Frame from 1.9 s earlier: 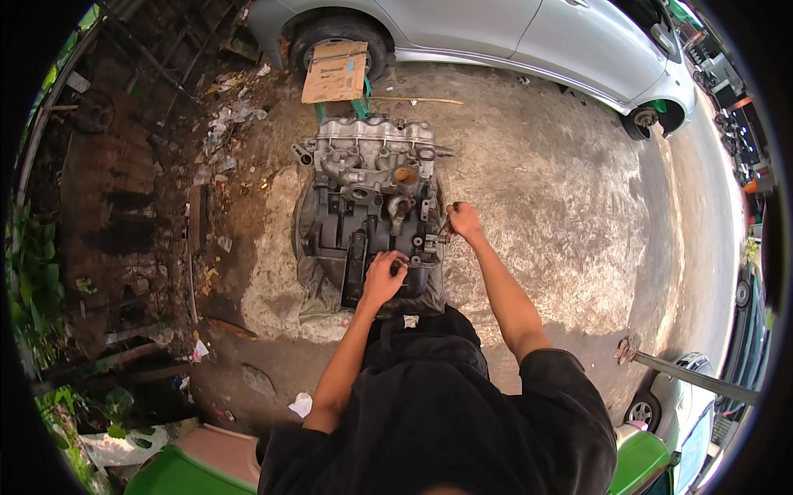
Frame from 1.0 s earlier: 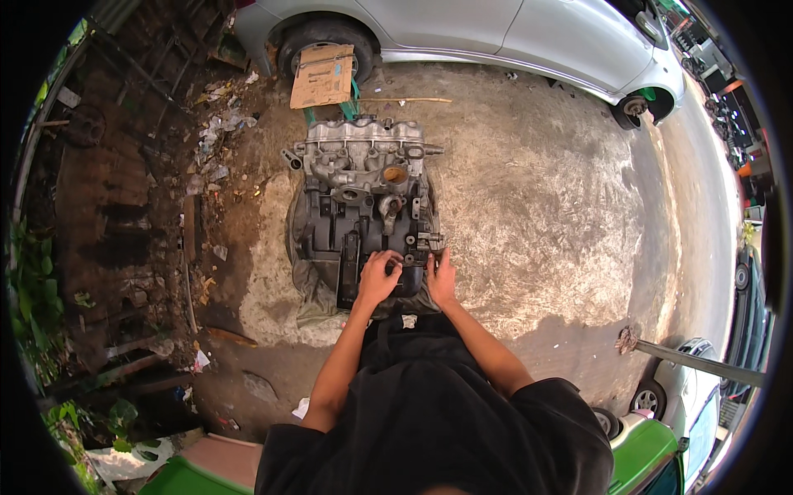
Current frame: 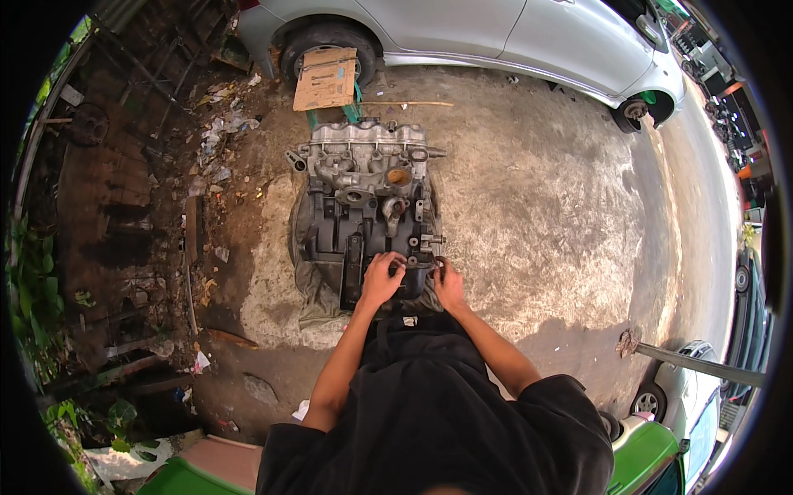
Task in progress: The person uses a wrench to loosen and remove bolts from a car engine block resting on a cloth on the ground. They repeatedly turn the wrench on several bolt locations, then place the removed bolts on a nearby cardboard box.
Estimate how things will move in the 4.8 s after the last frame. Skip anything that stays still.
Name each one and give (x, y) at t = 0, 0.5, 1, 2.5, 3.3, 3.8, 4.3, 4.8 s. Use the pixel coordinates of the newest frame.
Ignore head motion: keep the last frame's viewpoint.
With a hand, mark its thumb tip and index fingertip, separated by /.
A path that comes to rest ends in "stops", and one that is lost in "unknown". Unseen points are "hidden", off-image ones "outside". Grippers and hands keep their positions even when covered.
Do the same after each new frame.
metal locking-plier wrench: (441, 269) (455, 233) (443, 223) (437, 259) (450, 245) (443, 225) (434, 221) (437, 238)
left hand: (402, 268)/(402, 261) (402, 267)/(402, 262) (400, 268)/(400, 262) (401, 268)/(401, 261) (401, 268)/(401, 261) (396, 263)/(395, 256) (386, 260)/(385, 254) (392, 258)/(390, 252)
right hand: (435, 268)/(437, 260) (455, 224)/(456, 231) (441, 211)/(445, 219) (431, 256)/(438, 253) (445, 243)/(445, 245) (439, 214)/(438, 223) (427, 208)/(431, 222) (433, 234)/(430, 236)

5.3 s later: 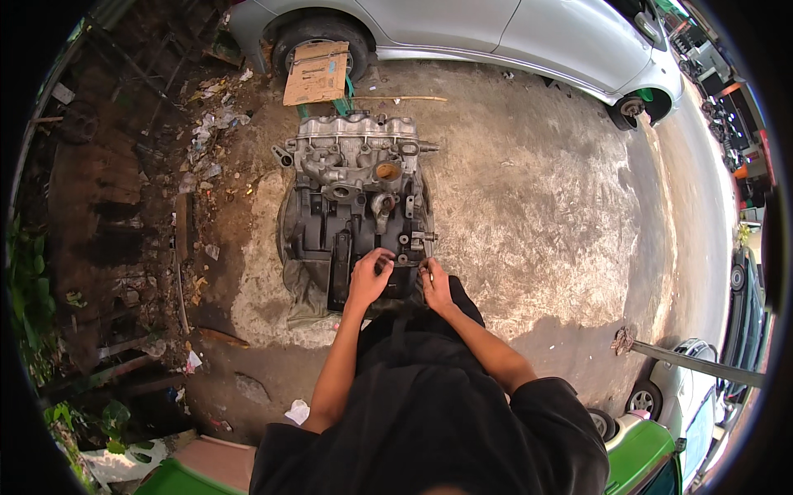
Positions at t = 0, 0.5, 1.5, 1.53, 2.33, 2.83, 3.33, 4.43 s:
metal locking-plier wrench: (426, 269) (453, 236) (435, 214) (435, 214) (431, 212) (432, 263) (452, 250) (433, 223)
right hand: (422, 269)/(422, 266) (455, 236)/(454, 237) (425, 216)/(438, 215) (425, 216)/(438, 215) (424, 214)/(433, 212) (427, 264)/(432, 256) (446, 252)/(447, 245) (431, 209)/(432, 221)

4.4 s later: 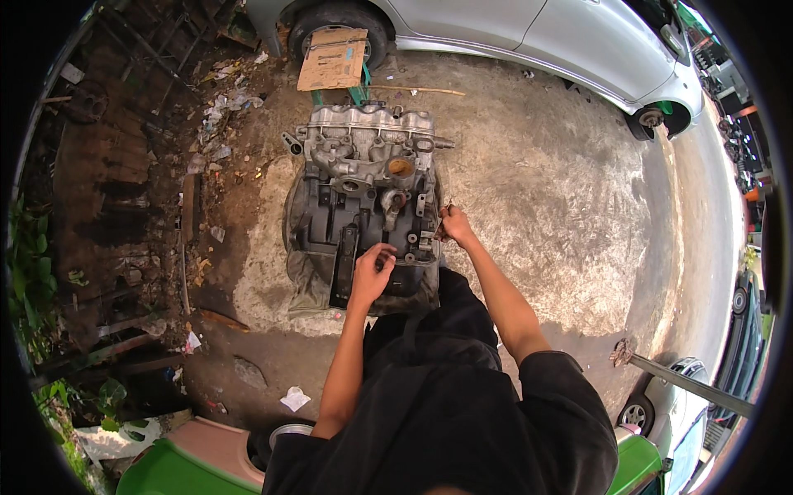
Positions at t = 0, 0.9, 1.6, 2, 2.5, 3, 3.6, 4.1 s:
metal locking-plier wrench: (444, 222) (445, 239) (442, 262) (464, 240) (445, 219) (439, 217) (435, 256) (460, 226)
right hand: (442, 207)/(442, 219) (437, 239)/(441, 237) (438, 261)/(440, 253) (460, 236)/(457, 235) (442, 207)/(440, 219) (436, 205)/(436, 216) (431, 259)/(433, 253) (460, 219)/(452, 230)

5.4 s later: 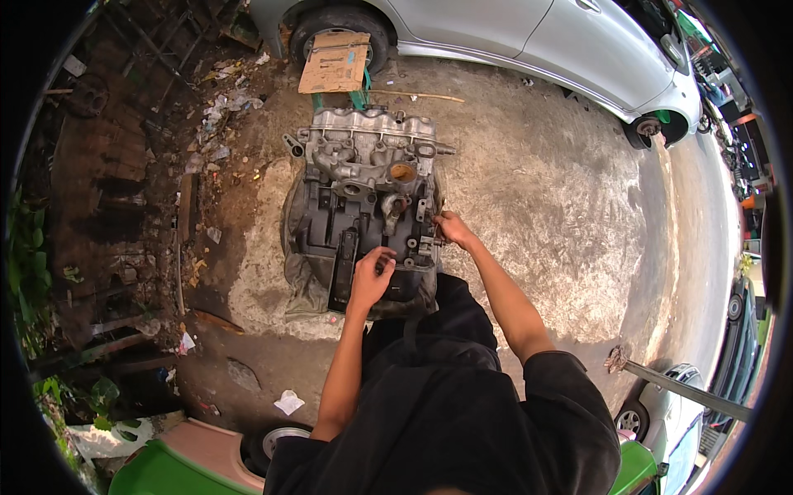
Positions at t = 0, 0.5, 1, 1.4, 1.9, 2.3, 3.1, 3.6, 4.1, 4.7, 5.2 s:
metal locking-plier wrench: (437, 222) (442, 237) (446, 263) (449, 240) (443, 227) (440, 223) (445, 233) (453, 251) (447, 226) stops
right hand: (433, 217)/(435, 225) (435, 236)/(436, 240) (442, 256)/(445, 250) (449, 230)/(444, 240) (437, 223)/(436, 229) (433, 218)/(433, 224) (435, 232)/(435, 232) (448, 252)/(447, 248) (443, 216)/(442, 222) stops

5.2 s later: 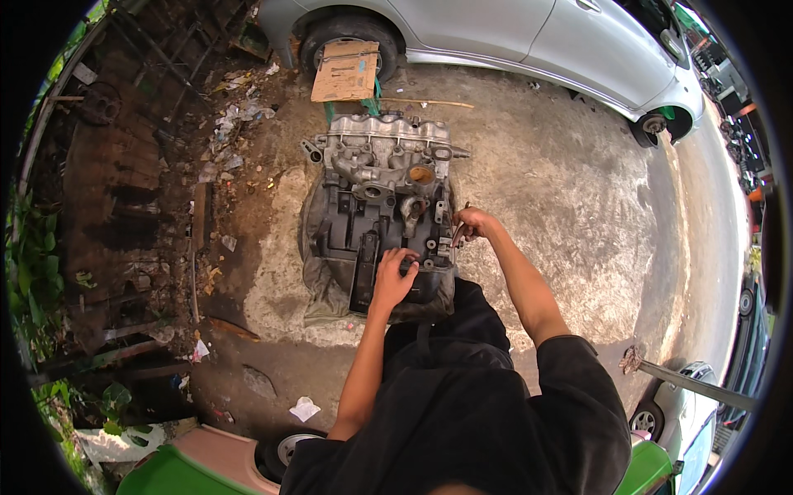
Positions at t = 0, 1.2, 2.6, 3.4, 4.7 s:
metal locking-plier wrench: (460, 228) (469, 248) (448, 267) (465, 235) (456, 228)
left hand: (417, 264)/(414, 256) (415, 263)/(414, 256) (418, 267)/(402, 228) stops
right hand: (454, 220)/(454, 225) (467, 246)/(461, 246) (447, 265)/(447, 256) (466, 226)/(459, 232) (453, 221)/(452, 225)

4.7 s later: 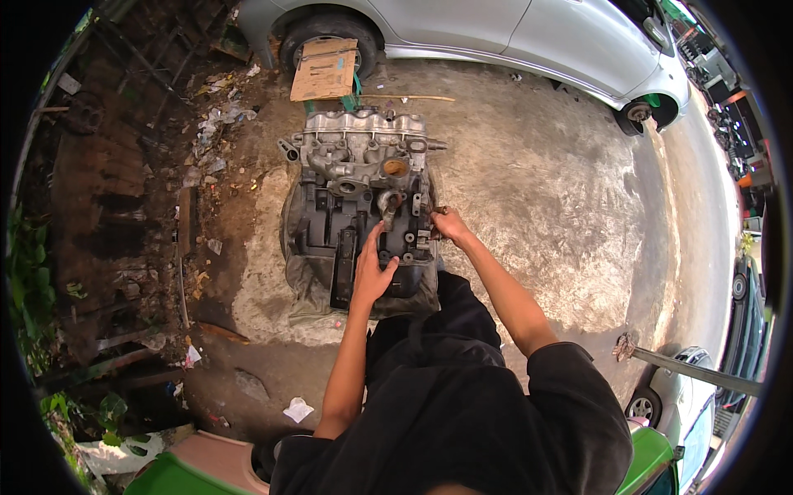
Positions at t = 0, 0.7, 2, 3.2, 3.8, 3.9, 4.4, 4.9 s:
metal locking-plier wrench: (436, 220) (451, 242) (435, 249) (439, 239) (440, 224) (440, 221) (438, 220) (441, 249)
right hand: (433, 214)/(432, 218) (449, 238)/(442, 242) (429, 248)/(430, 244) (438, 234)/(436, 233) (435, 213)/(437, 218) (434, 214)/(437, 219) (432, 205)/(432, 218) (437, 255)/(438, 250)

